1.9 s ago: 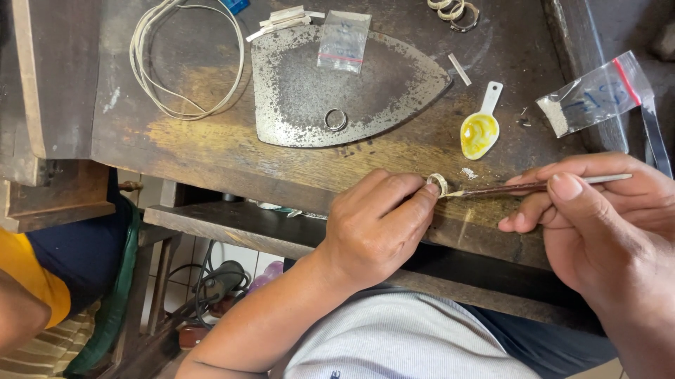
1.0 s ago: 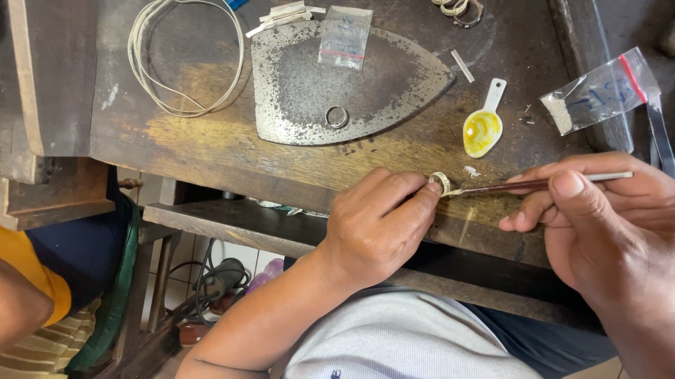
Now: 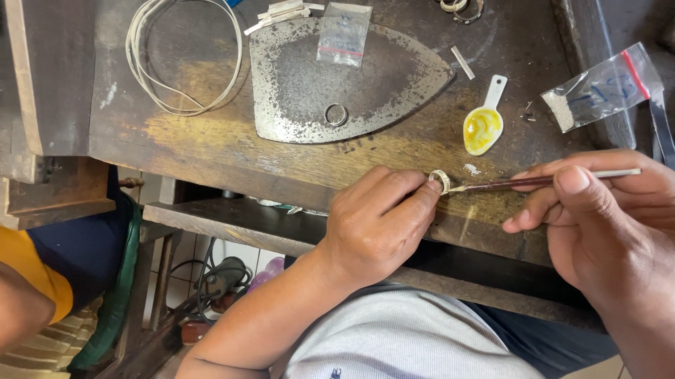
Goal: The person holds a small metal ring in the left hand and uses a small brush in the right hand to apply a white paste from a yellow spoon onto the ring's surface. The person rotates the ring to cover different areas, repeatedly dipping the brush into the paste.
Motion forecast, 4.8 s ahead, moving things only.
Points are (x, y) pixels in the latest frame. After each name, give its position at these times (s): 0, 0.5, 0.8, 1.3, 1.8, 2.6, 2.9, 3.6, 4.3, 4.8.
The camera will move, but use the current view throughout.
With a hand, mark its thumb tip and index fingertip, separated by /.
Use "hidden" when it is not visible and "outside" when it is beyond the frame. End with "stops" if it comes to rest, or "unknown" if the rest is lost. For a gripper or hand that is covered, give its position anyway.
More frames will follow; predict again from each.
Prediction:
thin brown-handled brush: (543, 181) (573, 165) (576, 162) (560, 167) (556, 177) (538, 182) (539, 183) (586, 166) (584, 165) (584, 173)
right hand: (569, 174)/(546, 181) (587, 154)/(571, 160) (589, 155)/(575, 159) (566, 160)/(552, 163) (578, 168)/(560, 173) (558, 184)/(541, 173) (556, 185)/(544, 172) (598, 154)/(579, 158) (597, 155)/(580, 156) (600, 156)/(577, 171)

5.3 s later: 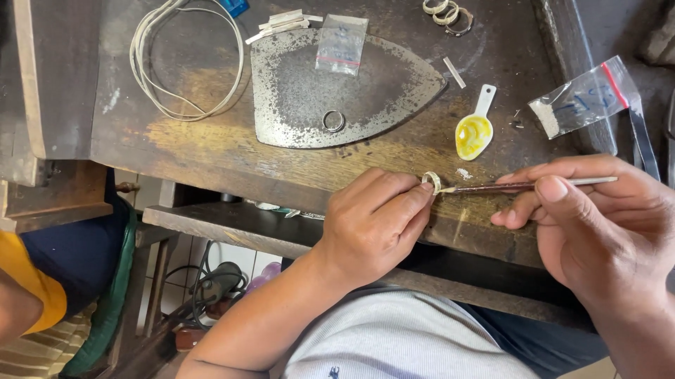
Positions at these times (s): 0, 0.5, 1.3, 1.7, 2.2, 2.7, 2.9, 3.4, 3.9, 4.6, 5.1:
thin brown-handled brush: (528, 186) (528, 187) (555, 143) (554, 144) (560, 178) (526, 198) (523, 197) (557, 194) (558, 169) (537, 184) (531, 182)
left hand: (431, 190)/(429, 193) (430, 189)/(430, 192) (430, 183)/(431, 187) (429, 179)/(432, 185) (428, 179)/(426, 190) (418, 182)/(424, 188) (420, 183)/(425, 187) (427, 182)/(429, 190) (432, 186)/(433, 192) stops
right hand: (547, 185)/(530, 178) (547, 185)/(532, 181) (560, 130)/(552, 138) (560, 136)/(553, 140) (580, 182)/(565, 172) (534, 201)/(533, 191) (532, 199)/(530, 189) (577, 201)/(574, 188) (567, 158)/(550, 164) (554, 177)/(541, 182) (550, 176)/(530, 181)

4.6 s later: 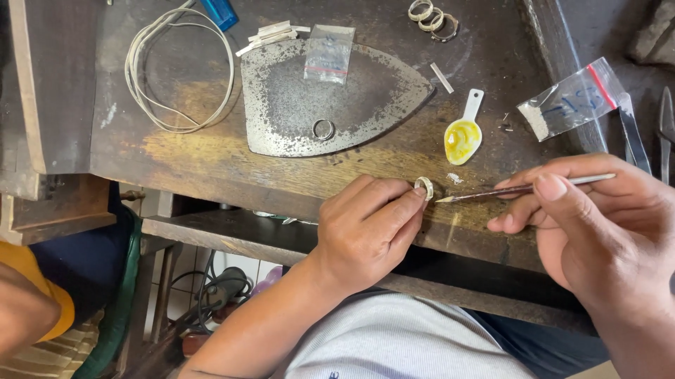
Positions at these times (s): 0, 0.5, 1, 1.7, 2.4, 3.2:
small pale metal ring: (424, 188) (422, 188) (423, 189) (416, 199) stops
thin brown-handled brush: (525, 188) (519, 186) (525, 186) (560, 174) (556, 179) (554, 150)
left hand: (423, 196)/(424, 196) (422, 196)/(422, 196) (422, 196)/(422, 196) (409, 206)/(409, 205) (411, 208)/(412, 209) (407, 201)/(412, 196)
right hand: (542, 181)/(530, 186) (537, 181)/(519, 185) (544, 183)/(529, 184) (582, 162)/(572, 166) (573, 167)/(563, 174) (567, 137)/(560, 142)

